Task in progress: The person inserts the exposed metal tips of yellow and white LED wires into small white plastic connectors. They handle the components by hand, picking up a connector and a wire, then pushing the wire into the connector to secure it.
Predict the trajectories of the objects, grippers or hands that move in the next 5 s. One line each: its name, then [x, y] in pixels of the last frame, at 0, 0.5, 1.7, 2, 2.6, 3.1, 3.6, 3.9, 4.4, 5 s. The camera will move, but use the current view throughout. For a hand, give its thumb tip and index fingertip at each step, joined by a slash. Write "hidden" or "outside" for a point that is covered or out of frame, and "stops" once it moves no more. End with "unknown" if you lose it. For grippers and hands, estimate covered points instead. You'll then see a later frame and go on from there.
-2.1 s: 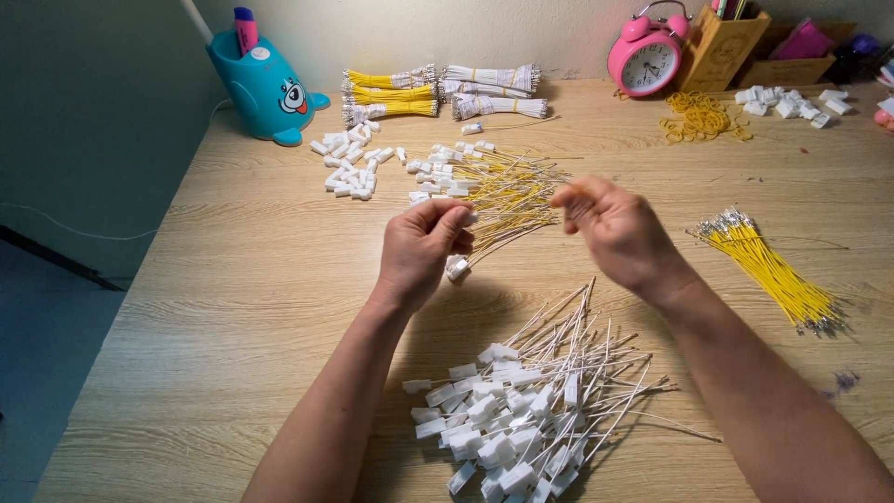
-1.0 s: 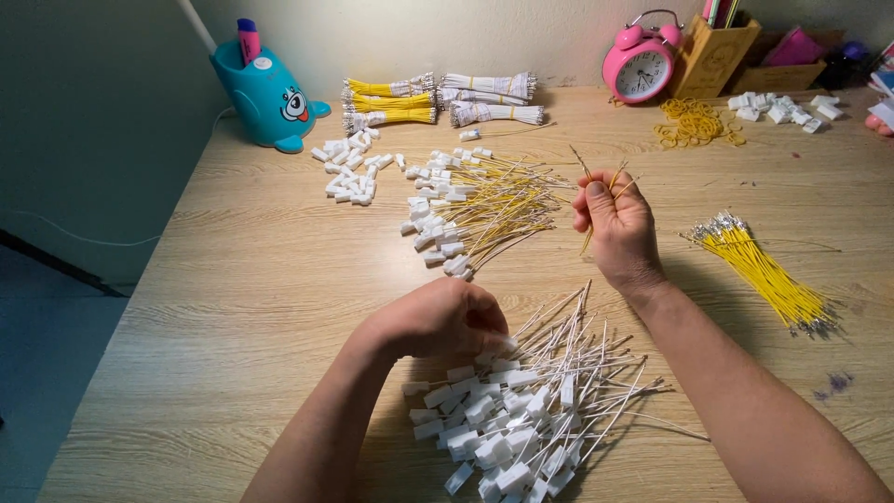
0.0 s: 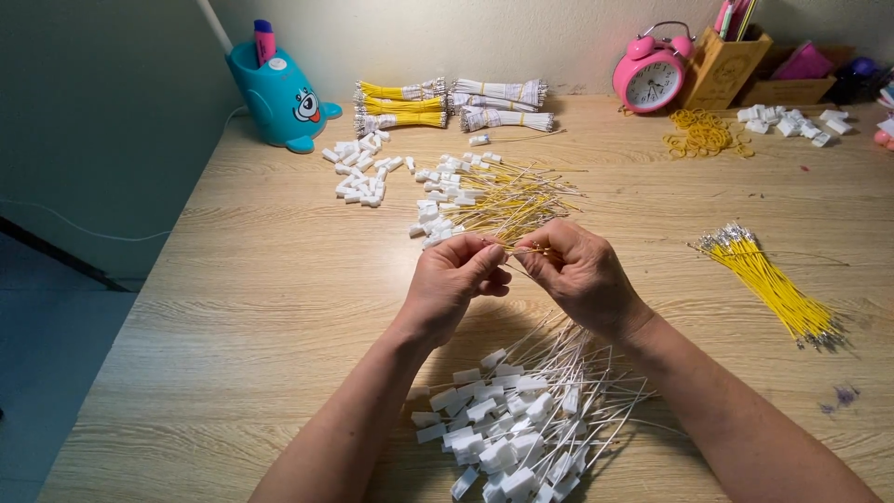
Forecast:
small bunch of yellow wires: [539, 251] [548, 244] [553, 241] [551, 244] [551, 245] [558, 242] [553, 245] [549, 247] [553, 248] [545, 253]
left hand: [501, 248]/[504, 247] [498, 245]/[501, 239] [483, 244]/[490, 229] [486, 245]/[492, 231] [489, 249]/[494, 233] [484, 246]/[490, 233] [485, 246]/[491, 233] [487, 248]/[493, 235] [487, 244]/[493, 235] [495, 249]/[499, 241]
right hand: [515, 248]/[515, 241] [521, 253]/[522, 258] [536, 253]/[540, 263] [530, 254]/[537, 261] [529, 254]/[534, 255] [534, 256]/[537, 260] [531, 255]/[534, 253] [528, 256]/[533, 253] [534, 261]/[533, 259] [526, 258]/[527, 255]

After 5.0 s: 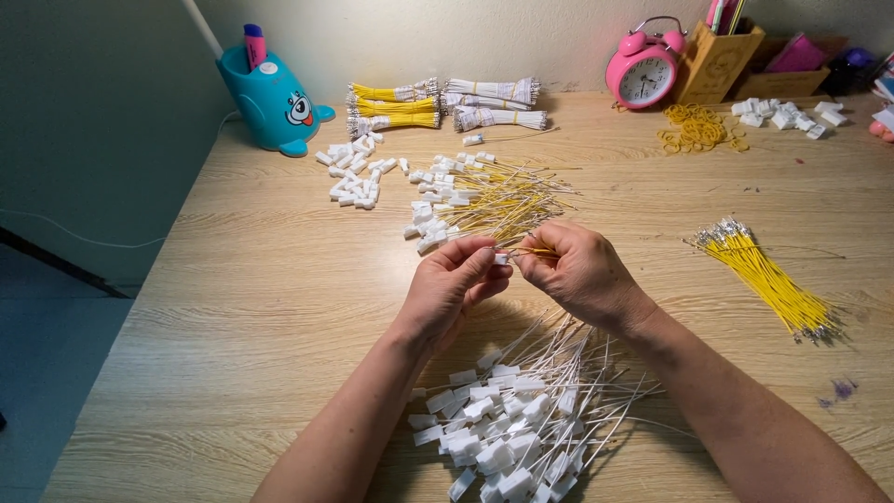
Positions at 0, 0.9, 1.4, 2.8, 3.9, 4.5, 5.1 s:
small bunch of yellow wires: [539, 251] [628, 175] [595, 192] [542, 245] [554, 247] stops
white connector with white wire: [501, 258] [433, 232] hidden hidden hidden hidden hidden
white connector with white wire: [489, 359] [489, 359] [495, 355] [487, 251] [490, 255] [490, 257] [496, 264]
left hand: [489, 249]/[493, 240] [446, 228]/[440, 214] [490, 377]/[487, 349] [477, 244]/[488, 240] [481, 251]/[489, 241] [484, 256]/[491, 243] [487, 260]/[498, 249]
right hand: [520, 258]/[521, 254] [610, 171]/[596, 188] [578, 190]/[567, 212] [522, 248]/[523, 247] [537, 256]/[538, 264] [538, 260]/[543, 273] [540, 263]/[547, 274]

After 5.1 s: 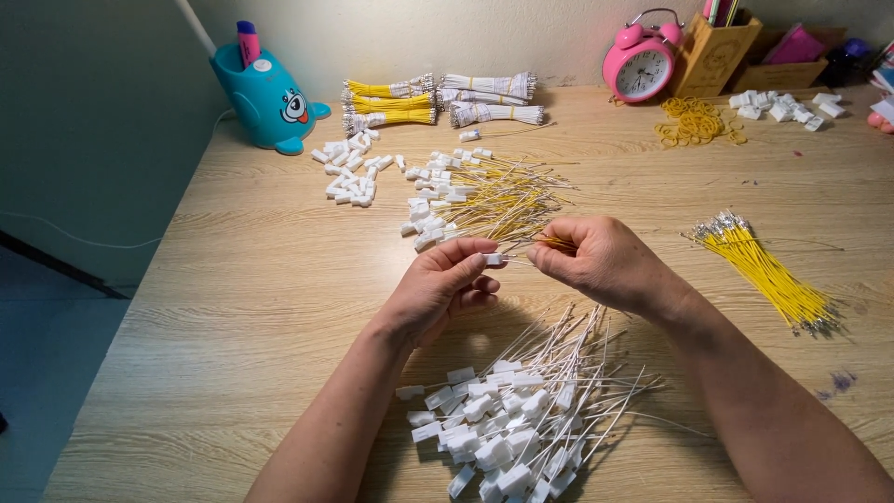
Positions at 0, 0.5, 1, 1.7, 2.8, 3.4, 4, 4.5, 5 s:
small bunch of yellow wires: [553, 242] [552, 245] [543, 244] [535, 247] [629, 177] [573, 191] [549, 219] [584, 211] [545, 241]
white connector with white wire: [493, 260] [498, 263] [497, 258] [497, 258] [420, 228] hidden hidden hidden hidden
white connector with white wire: hidden hidden hidden hidden [528, 379] [537, 377] [472, 244] [487, 254] [496, 254]
left hand: [484, 256]/[495, 245] [489, 259]/[498, 247] [489, 255]/[496, 244] [487, 254]/[495, 246] [445, 237]/[435, 204] [533, 390]/[527, 366] [463, 243]/[468, 228] [478, 252]/[482, 243] [490, 260]/[488, 245]
right hand: [537, 258]/[544, 269] [535, 263]/[540, 271] [525, 253]/[528, 261] [517, 257]/[520, 260] [605, 169]/[590, 179] [566, 194]/[564, 212] [531, 229]/[527, 234] [565, 227]/[562, 225] [527, 244]/[529, 252]

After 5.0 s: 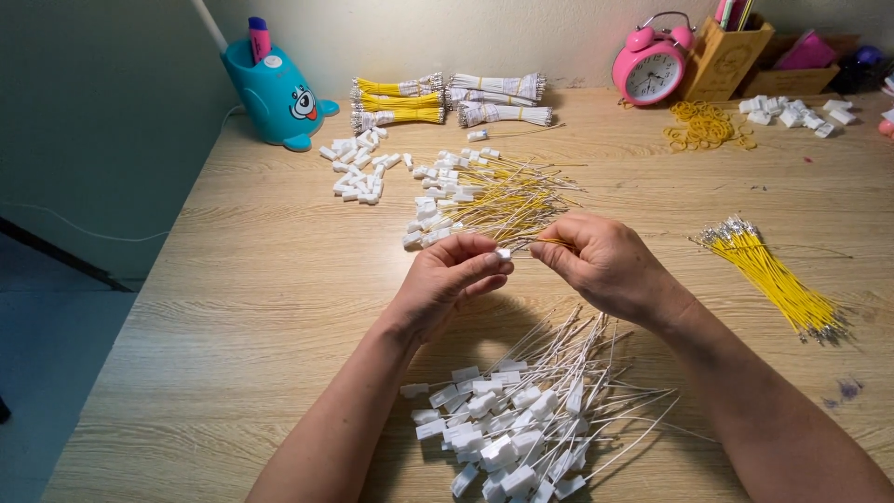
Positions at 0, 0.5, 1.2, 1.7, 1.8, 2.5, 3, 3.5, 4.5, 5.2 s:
small bunch of yellow wires: [553, 242] [554, 249] [543, 248] [552, 243] [553, 243] [544, 251] [547, 235] [668, 152] [604, 181] [555, 231]
white connector with white wire: hidden hidden hidden hidden hidden hidden hidden hidden [522, 394] [483, 254]
left hand: [497, 260]/[495, 245] [494, 257]/[494, 245] [491, 257]/[495, 243] [488, 254]/[491, 241] [489, 255]/[492, 242] [498, 259]/[500, 248] [492, 250]/[495, 235] [517, 311]/[523, 306] [518, 391]/[515, 381] [485, 248]/[486, 237]
right hand: [535, 245]/[537, 253] [538, 249]/[541, 256] [525, 253]/[525, 255] [535, 253]/[537, 250] [535, 254]/[536, 251] [528, 260]/[529, 257] [532, 231]/[525, 243] [645, 156]/[639, 173] [587, 185]/[575, 205] [536, 243]/[534, 254]

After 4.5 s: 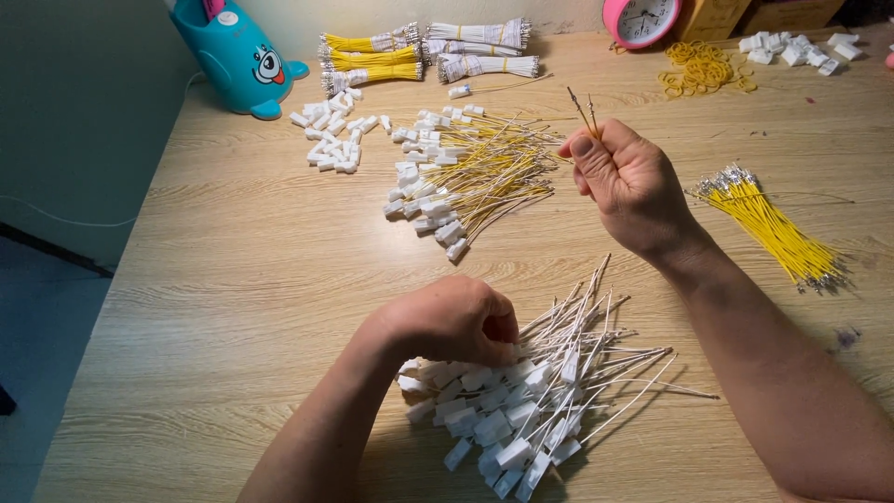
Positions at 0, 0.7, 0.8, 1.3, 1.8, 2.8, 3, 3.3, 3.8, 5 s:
small bunch of yellow wires: [594, 130] [543, 189] [539, 195] [540, 195] [539, 191] [548, 188] [549, 187] [548, 189] [550, 191] [549, 205]
white connector with white wire: [514, 361] [469, 218] [474, 217] [481, 216] stops
left hand: [510, 358]/[506, 348] [471, 212]/[471, 200] [475, 214]/[476, 201] [477, 212]/[483, 201] [468, 209]/[480, 197] stops
right hand: [576, 135]/[563, 159] [522, 202]/[521, 214] [519, 205]/[515, 217] [522, 200]/[524, 217] [523, 193]/[521, 206] [534, 196]/[532, 197] [533, 197]/[534, 200] [525, 206]/[529, 204] [530, 206]/[531, 207] [527, 215]/[526, 219]

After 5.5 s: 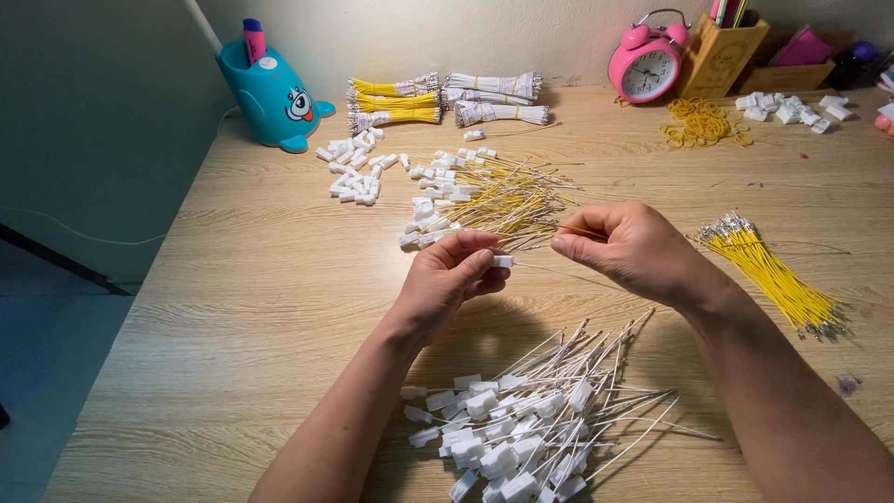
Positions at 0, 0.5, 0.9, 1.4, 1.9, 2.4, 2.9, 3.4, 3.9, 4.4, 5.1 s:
small bunch of yellow wires: [577, 231] [560, 242] [561, 244] [552, 247] [545, 248] [539, 248] [557, 227] [581, 248] [578, 254] [577, 256] [553, 215]
white connector with white wire: [503, 261] [500, 255] [500, 257] [503, 258] [500, 256] [501, 257] [488, 239] hidden hidden hidden hidden
white connector with white wire: hidden hidden hidden hidden hidden hidden hidden hidden [484, 379] [496, 254] [493, 227]
left hand: [491, 253]/[495, 237] [484, 249]/[490, 234] [484, 250]/[490, 235] [487, 251]/[492, 236] [487, 246]/[487, 233] [489, 248]/[489, 231] [481, 230]/[480, 218] [487, 378]/[482, 351] [485, 379]/[487, 371] [493, 260]/[496, 240] [480, 219]/[491, 216]
right hand: [559, 246]/[555, 252] [542, 249]/[545, 253] [543, 250]/[544, 257] [536, 252]/[535, 260] [529, 254]/[525, 255] [519, 254]/[519, 255] [544, 223]/[539, 226] [591, 248]/[585, 241] [587, 248]/[578, 247] [562, 257]/[565, 255] [540, 217]/[543, 224]

